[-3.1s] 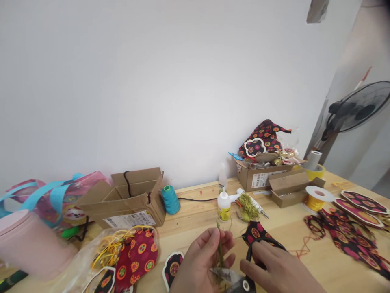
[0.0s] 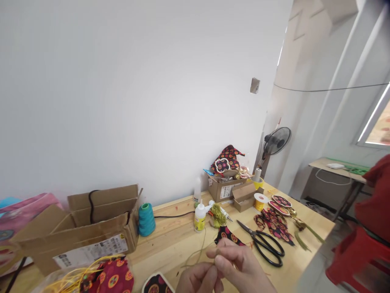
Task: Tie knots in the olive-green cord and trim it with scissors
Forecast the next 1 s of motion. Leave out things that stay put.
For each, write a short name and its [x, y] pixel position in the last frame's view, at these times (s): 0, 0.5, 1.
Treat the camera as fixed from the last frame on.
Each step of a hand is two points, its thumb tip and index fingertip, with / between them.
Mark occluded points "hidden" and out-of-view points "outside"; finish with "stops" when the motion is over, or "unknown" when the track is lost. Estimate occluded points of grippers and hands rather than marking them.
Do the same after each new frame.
olive-green cord: [210, 262] [218, 272] [217, 223]
right hand: [214, 251]/[213, 280] [216, 254]/[215, 274] [212, 212]/[219, 226]

